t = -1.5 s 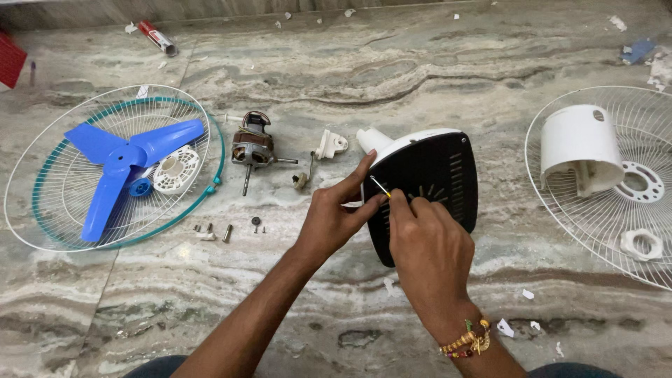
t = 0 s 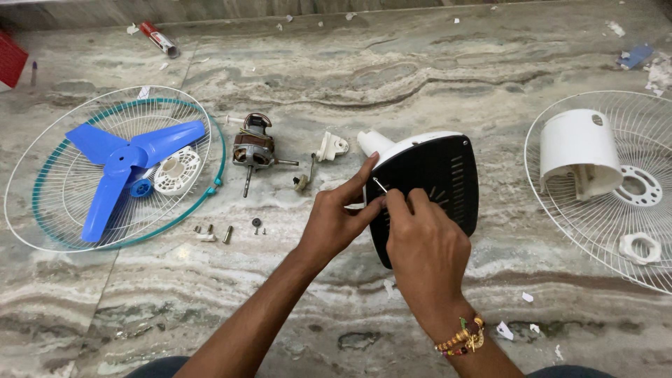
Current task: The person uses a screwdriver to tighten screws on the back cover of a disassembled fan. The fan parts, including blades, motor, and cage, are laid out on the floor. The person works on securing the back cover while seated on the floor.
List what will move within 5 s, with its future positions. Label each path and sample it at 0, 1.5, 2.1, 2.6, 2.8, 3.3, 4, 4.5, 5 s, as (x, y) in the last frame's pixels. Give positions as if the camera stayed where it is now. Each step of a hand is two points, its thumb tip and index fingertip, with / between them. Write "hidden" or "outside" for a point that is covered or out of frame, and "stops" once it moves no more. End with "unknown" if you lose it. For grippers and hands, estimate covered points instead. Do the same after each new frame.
yellow-handled screwdriver: (391, 195) (400, 198) (403, 206) (399, 203) (396, 203) (401, 206) (396, 197) (408, 203) (401, 205)
right hand: (396, 205)/(396, 203) (392, 206)/(409, 207) (396, 201)/(400, 203) (398, 199)/(391, 212) (398, 198)/(389, 215) (392, 201)/(392, 206) (394, 200)/(401, 198) (399, 199)/(403, 202) (394, 201)/(397, 206)

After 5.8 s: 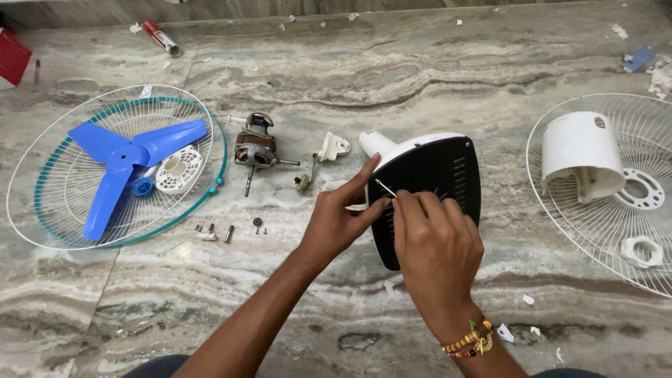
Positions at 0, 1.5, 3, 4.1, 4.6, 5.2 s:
right hand: (394, 203)/(402, 197) (399, 201)/(405, 199) (401, 199)/(406, 195) (416, 206)/(415, 194) (402, 204)/(407, 203) (399, 204)/(405, 204)

